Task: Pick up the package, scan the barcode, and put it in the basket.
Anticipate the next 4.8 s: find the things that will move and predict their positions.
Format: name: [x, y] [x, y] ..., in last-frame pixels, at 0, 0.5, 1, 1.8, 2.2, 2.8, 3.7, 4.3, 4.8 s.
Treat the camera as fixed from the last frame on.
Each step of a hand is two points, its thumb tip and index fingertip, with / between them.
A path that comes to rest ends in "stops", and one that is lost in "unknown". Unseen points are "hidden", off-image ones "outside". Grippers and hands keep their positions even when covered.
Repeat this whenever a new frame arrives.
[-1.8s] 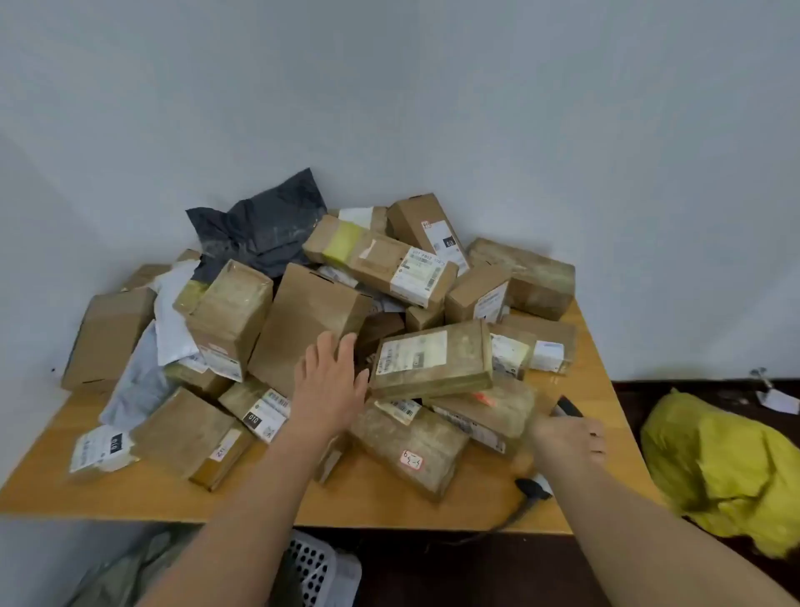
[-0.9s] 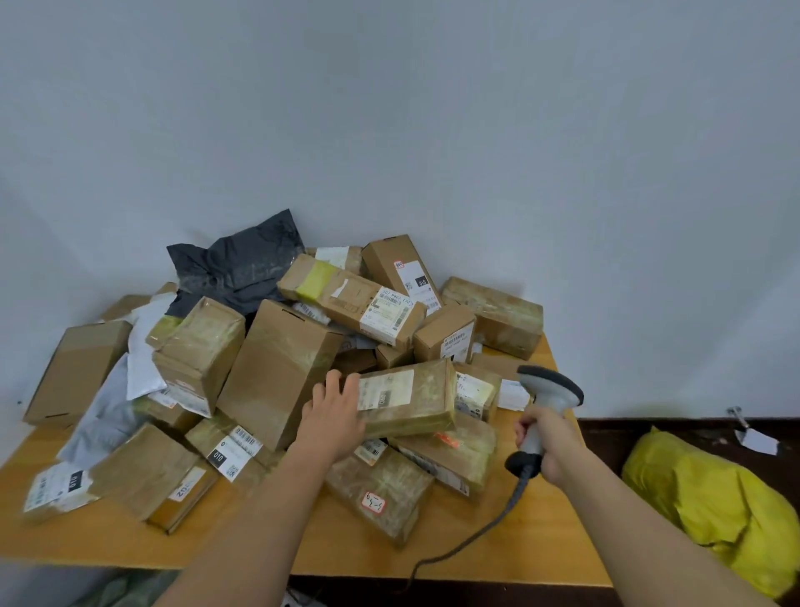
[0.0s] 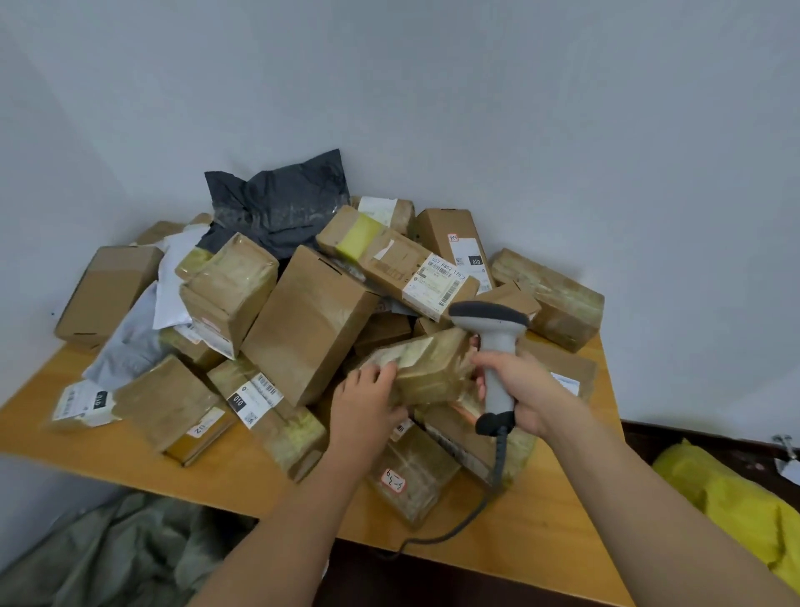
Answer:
gray barcode scanner: [496, 355] [468, 357] [276, 352] [25, 353] [46, 320] [53, 364] [87, 419] [186, 303] [207, 318]
flat taped cardboard box: [418, 368] [366, 371] [126, 395] [15, 441] [39, 433] [38, 480] outside outside outside
small brown box with orange tape: [174, 408] [174, 408] [174, 408] [174, 408] [174, 408] [174, 408] [174, 408] [157, 402] [163, 399]
left hand: [407, 400]/[395, 358] [338, 424]/[340, 367] [69, 425]/[126, 427] [57, 488]/outside [86, 474]/[26, 466] [82, 516]/[57, 518] [68, 599]/outside [167, 390]/[108, 399] [216, 388]/[139, 409]
right hand: [464, 358]/[467, 350] [423, 368]/[439, 360] [214, 386]/[251, 354] outside outside/[7, 290] outside/[25, 359] [49, 426]/[75, 415] [149, 301]/[172, 285] [180, 320]/[194, 306]

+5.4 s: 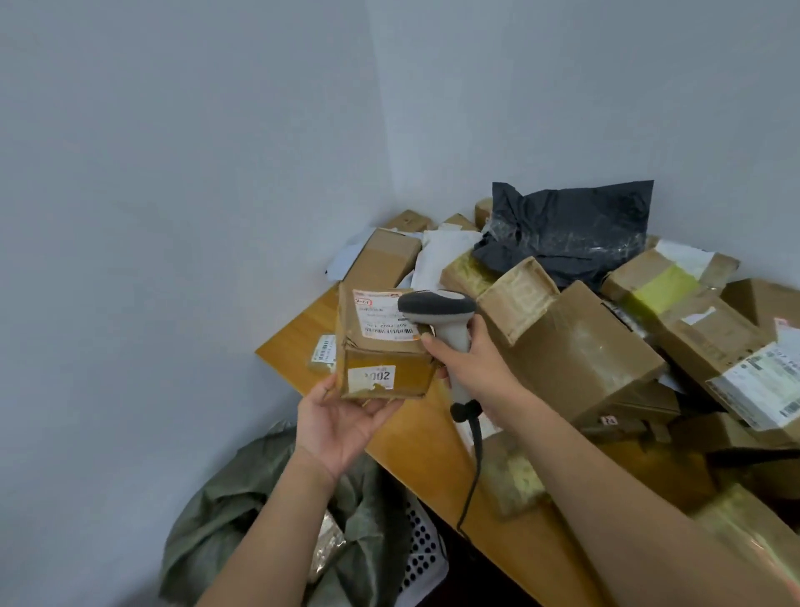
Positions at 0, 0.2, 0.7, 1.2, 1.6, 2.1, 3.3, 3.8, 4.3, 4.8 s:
gray barcode scanner: [452, 342] [443, 327] [441, 297] [424, 270] [432, 265] [431, 264] [343, 405] [454, 340] [578, 352] [534, 350]
small brown box with orange tape: [385, 343] [363, 333] [341, 332] [293, 331] [288, 338] [288, 340] [282, 524] [299, 517] stops
long narrow box with yellow tape: [500, 458] [500, 458] [500, 458] [500, 458] [500, 458] [500, 458] [500, 458] [500, 458] [487, 434] [436, 438]
left hand: [349, 375]/[377, 364] [343, 375]/[363, 360] [344, 355]/[350, 345] [323, 351]/[319, 341] [320, 356]/[315, 346] [320, 361]/[314, 351] [273, 510]/[264, 535] [396, 408]/[392, 409] [520, 458]/[492, 461] [455, 458]/[403, 433]
right hand: [423, 335]/[443, 315] [414, 334]/[437, 296] [412, 283]/[422, 287] [398, 252]/[409, 281] [397, 240]/[408, 270] [395, 237]/[406, 279] [321, 403]/[330, 405] [425, 340]/[432, 336] [552, 348]/[552, 344] [512, 348]/[513, 348]

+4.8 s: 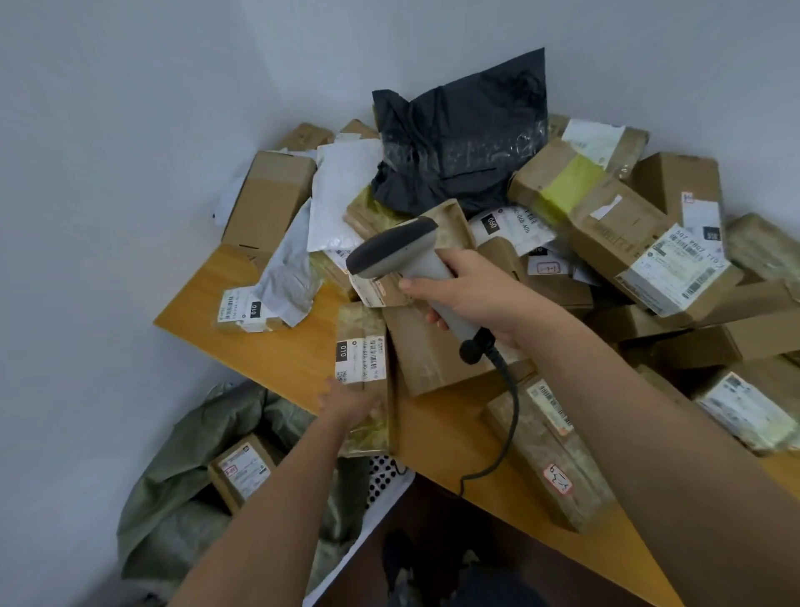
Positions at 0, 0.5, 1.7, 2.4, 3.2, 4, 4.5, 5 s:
gray barcode scanner: [426, 277] [410, 286] [395, 300] [361, 304] [345, 292] [359, 233] [307, 235] [232, 214]
long narrow box with yellow tape: [364, 378] [347, 380] [282, 372] [252, 338] [280, 280] [202, 249] [152, 269] [238, 349]
left hand: [381, 396]/[327, 381] [365, 406]/[305, 381] [286, 384]/[284, 406] [221, 359]/[261, 350] [240, 330]/[297, 305] [159, 332]/[144, 258] [131, 348]/[107, 288] [169, 327]/[164, 262]
right hand: [399, 280]/[404, 278] [377, 289]/[383, 274] [366, 297]/[375, 284] [325, 304]/[341, 281] [298, 316]/[324, 269] [295, 198]/[335, 208] [227, 250]/[287, 215] [187, 292]/[200, 190]

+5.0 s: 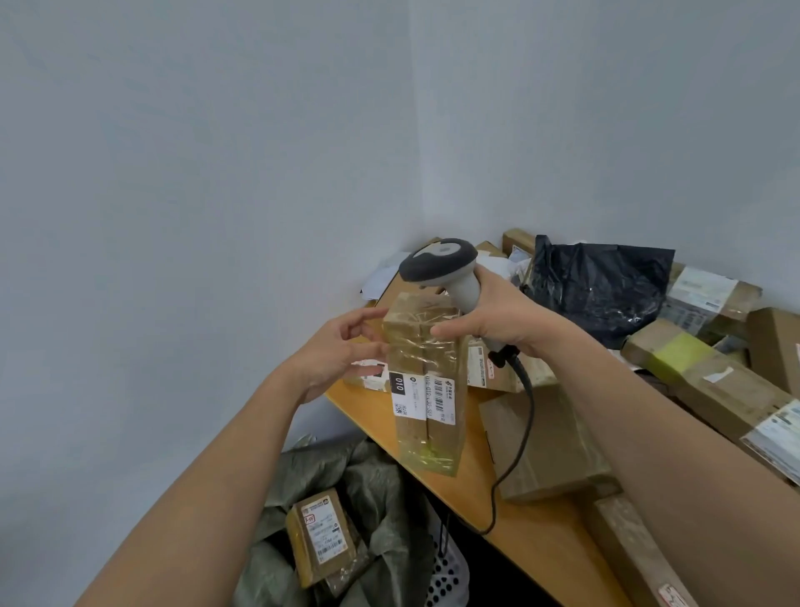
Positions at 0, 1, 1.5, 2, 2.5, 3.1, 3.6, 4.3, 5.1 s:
gray barcode scanner: [464, 290] [437, 316] [443, 295] [419, 347] [414, 390] [402, 382] [397, 413] [404, 399] [450, 392]
long narrow box with yellow tape: [426, 382] [354, 349] [360, 345] [319, 416] [311, 478] [292, 504] [356, 536] [363, 529] [362, 541]
pale gray plastic mailer: [371, 372] [371, 372] [371, 372] [371, 372] [371, 372] [371, 372] [371, 372] [371, 372] [418, 422]
left hand: [395, 354]/[392, 313] [337, 372]/[333, 375] [339, 369]/[334, 377] [268, 404]/[248, 434] [284, 481]/[273, 513] [254, 495]/[237, 545] [352, 542]/[355, 570] [350, 529]/[351, 534] [424, 456]/[419, 468]
right hand: [429, 332]/[440, 274] [427, 303]/[422, 320] [429, 277]/[425, 296] [404, 328]/[401, 344] [402, 375]/[402, 389] [388, 364]/[389, 380] [382, 400]/[383, 412] [391, 386]/[390, 401] [436, 376]/[433, 390]

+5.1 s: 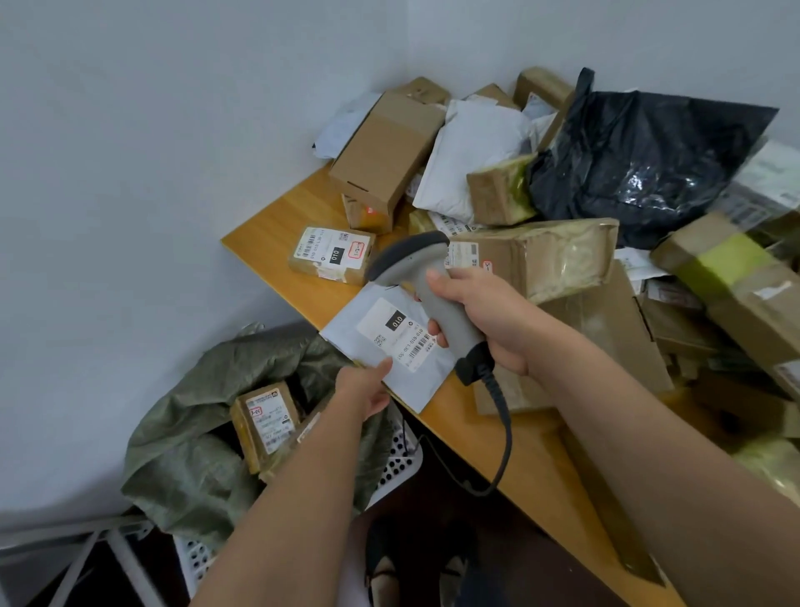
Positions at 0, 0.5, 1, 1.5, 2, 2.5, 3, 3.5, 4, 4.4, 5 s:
gray barcode scanner: [438, 297] [442, 292] [401, 258] [429, 229] [389, 164] [449, 109] [490, 116] [375, 165] [275, 331] [290, 368] [369, 327]
pale gray plastic mailer: [391, 340] [328, 363] [291, 328] [267, 217] [230, 226] [254, 237] [279, 244] [220, 298] [162, 455] [213, 456] [237, 548]
left hand: [389, 362]/[382, 375] [290, 363]/[288, 353] [257, 259]/[279, 256] [329, 290]/[329, 273] [276, 293]/[261, 279] [288, 296]/[275, 285] [305, 301]/[292, 289] [266, 341]/[252, 331] [182, 483]/[172, 484] [241, 463]/[225, 469] [315, 375]/[312, 380]
right hand: [420, 272]/[413, 291] [409, 287]/[416, 294] [358, 281]/[382, 231] [385, 239]/[409, 224] [383, 111]/[362, 171] [443, 23]/[410, 123] [495, 23]/[449, 134] [352, 89]/[329, 175] [239, 314]/[253, 338] [265, 354]/[279, 372] [343, 309]/[350, 328]

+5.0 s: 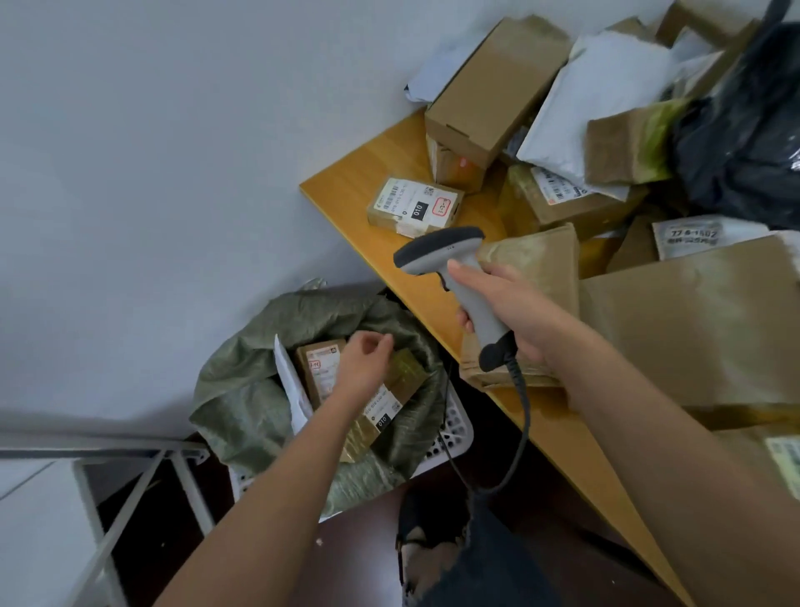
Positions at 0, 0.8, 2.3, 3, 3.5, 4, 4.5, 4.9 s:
gray barcode scanner: [465, 285] [634, 289] [785, 153] [773, 152] outside hidden outside [601, 189]
tall taped box with red sticker: [525, 300] [553, 294] [659, 58] [686, 111] [524, 170] [460, 158] [421, 199] [327, 356]
left hand: [388, 334]/[382, 339] [600, 306]/[499, 283] [504, 148]/[527, 154] [638, 137]/[546, 187] [518, 229]/[415, 183] [468, 203]/[368, 187] [426, 230]/[353, 222] [359, 367]/[297, 359]
right hand: [441, 261]/[442, 285] [606, 285]/[598, 272] [744, 102]/[746, 112] [691, 161]/[728, 113] outside unknown

